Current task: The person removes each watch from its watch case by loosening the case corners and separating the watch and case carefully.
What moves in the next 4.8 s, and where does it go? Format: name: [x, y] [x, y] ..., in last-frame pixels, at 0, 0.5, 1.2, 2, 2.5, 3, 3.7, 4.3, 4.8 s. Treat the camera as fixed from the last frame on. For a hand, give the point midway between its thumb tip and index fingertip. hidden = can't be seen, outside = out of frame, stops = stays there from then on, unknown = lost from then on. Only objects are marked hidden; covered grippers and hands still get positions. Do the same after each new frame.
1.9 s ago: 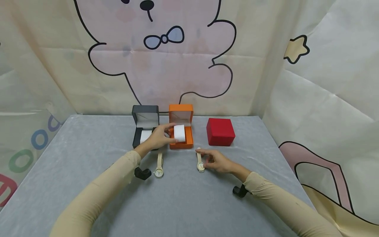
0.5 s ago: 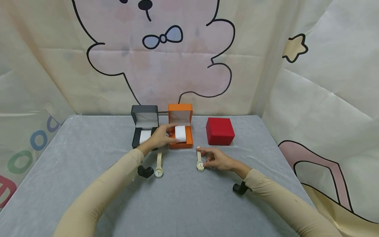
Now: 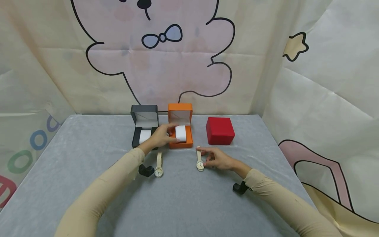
left hand: [181, 133] [182, 133] [181, 134] [181, 134] [181, 133] [182, 132] [186, 131] [194, 132] [201, 134]
right hand: [202, 157] [202, 157] [202, 157] [202, 156] [202, 157] [203, 156] [209, 152] [217, 147] [229, 138]

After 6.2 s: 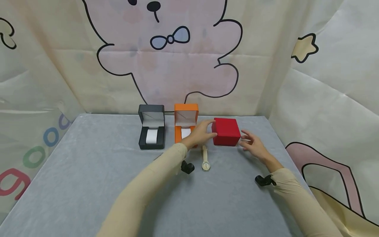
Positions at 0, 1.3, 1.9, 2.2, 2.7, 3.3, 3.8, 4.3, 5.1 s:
left hand: [219, 128] [225, 130] [226, 132] [226, 132] [226, 129] [226, 126] [227, 122] [226, 118] [224, 111]
right hand: [243, 136] [236, 133] [237, 133] [237, 134] [236, 137] stops

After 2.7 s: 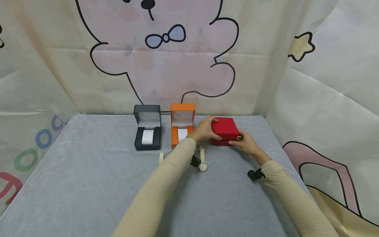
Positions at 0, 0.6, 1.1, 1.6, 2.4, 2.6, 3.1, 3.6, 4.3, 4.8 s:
left hand: [223, 129] [223, 126] [223, 122] [223, 118] [221, 110] [221, 113] [218, 109] [216, 110] [217, 117] [219, 124]

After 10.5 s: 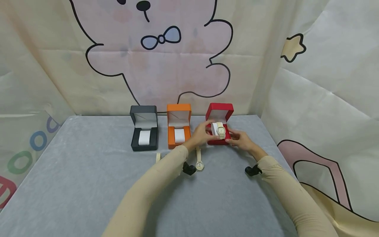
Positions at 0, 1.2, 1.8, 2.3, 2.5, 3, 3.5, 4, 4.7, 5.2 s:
cream watch with squarish face: [221, 131] [218, 138] [215, 139] [215, 143] [214, 143] [213, 144] [212, 145] [212, 146] stops
white watch cushion: [216, 130] [212, 137] [210, 139] [210, 143] [209, 143] [207, 144] [205, 145] [205, 146] stops
left hand: [220, 129] [217, 137] [215, 139] [214, 143] [214, 143] [211, 144] [210, 145] [209, 146] stops
right hand: [230, 135] [232, 131] [229, 132] [222, 137] [218, 141] [213, 143] [211, 145] [210, 146] [210, 148] [209, 149]

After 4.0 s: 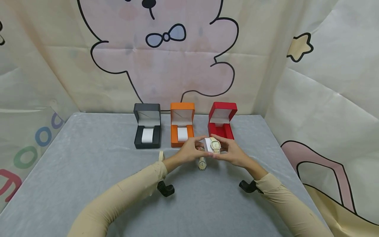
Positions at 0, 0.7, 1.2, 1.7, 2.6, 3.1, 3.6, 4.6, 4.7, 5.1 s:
cream watch with squarish face: [216, 145] [214, 146] [214, 148] [213, 145] [212, 146] [211, 146] [213, 142] [216, 138] stops
white watch cushion: [208, 145] [207, 146] [207, 147] [206, 145] [206, 145] [205, 145] [204, 141] stops
left hand: [212, 146] [211, 147] [211, 147] [210, 145] [210, 145] [208, 145] [206, 141] [205, 138] stops
right hand: [214, 145] [213, 147] [212, 149] [212, 146] [210, 146] [211, 146] [212, 142] [217, 139] [218, 138] [221, 133]

